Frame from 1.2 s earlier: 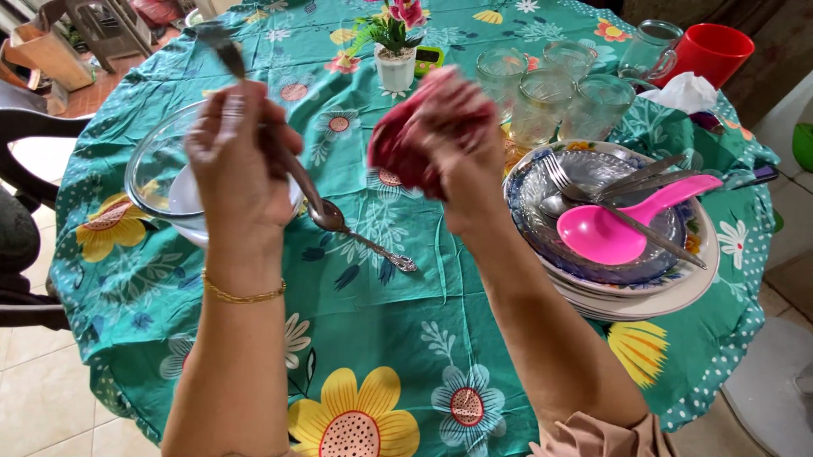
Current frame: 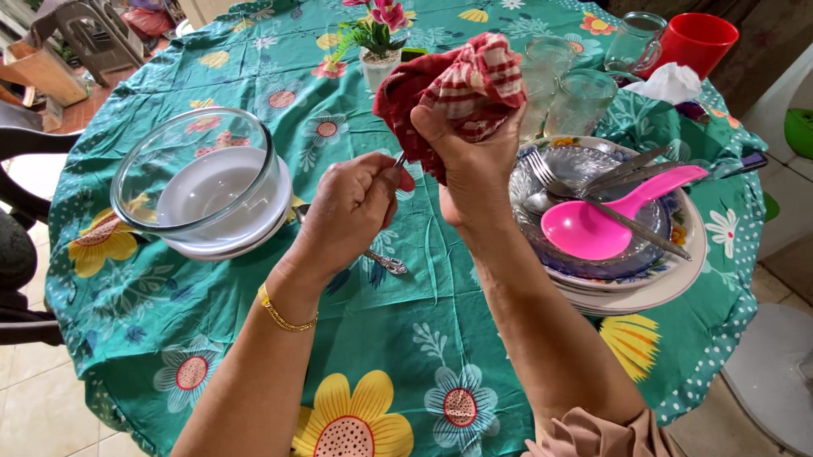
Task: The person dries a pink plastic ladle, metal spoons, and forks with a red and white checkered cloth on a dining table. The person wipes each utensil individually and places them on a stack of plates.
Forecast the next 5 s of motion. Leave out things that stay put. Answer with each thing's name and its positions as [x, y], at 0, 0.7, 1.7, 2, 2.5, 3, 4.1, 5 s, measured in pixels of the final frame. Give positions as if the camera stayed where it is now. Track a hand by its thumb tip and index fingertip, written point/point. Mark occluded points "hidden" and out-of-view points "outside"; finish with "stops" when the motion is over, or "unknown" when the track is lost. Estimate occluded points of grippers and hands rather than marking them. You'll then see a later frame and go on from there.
metal fork: [405, 152] [397, 137] [403, 137] [436, 151] [459, 131] [413, 93] [423, 165] [434, 110]
red and white checkered cloth: [451, 95] [523, 74] [509, 78] [477, 76] [524, 79] [531, 80] [452, 123] [447, 104]
left hand: [395, 170]/[407, 197] [387, 160]/[400, 183] [394, 158]/[410, 181] [427, 175]/[443, 193] [412, 178]/[413, 211] [380, 151]/[395, 186] [409, 191]/[393, 218] [406, 175]/[395, 212]
right hand: [416, 117]/[480, 78] [532, 59]/[579, 38] [503, 72]/[544, 47] [450, 92]/[511, 49] [520, 76]/[532, 64] [533, 71]/[559, 52] [441, 109]/[454, 118] [437, 102]/[455, 104]

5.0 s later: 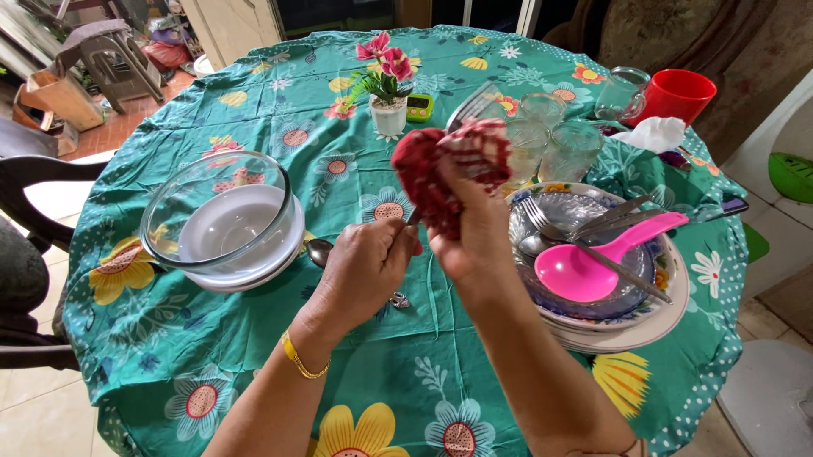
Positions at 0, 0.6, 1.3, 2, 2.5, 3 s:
metal fork: [438, 174] [432, 174] [423, 181] [461, 166] [443, 153] [527, 183]
red and white checkered cloth: [450, 168] [448, 164] [442, 172] [481, 150] [440, 186] [571, 207]
left hand: [414, 229]/[403, 261] [413, 236]/[388, 261] [402, 225]/[381, 250] [424, 226]/[404, 253] [418, 244]/[391, 262] [440, 272]/[403, 272]
right hand: [441, 167]/[456, 166] [440, 148]/[451, 153] [430, 156]/[440, 161] [469, 140]/[485, 136] [421, 189]/[443, 170] [565, 229]/[572, 171]

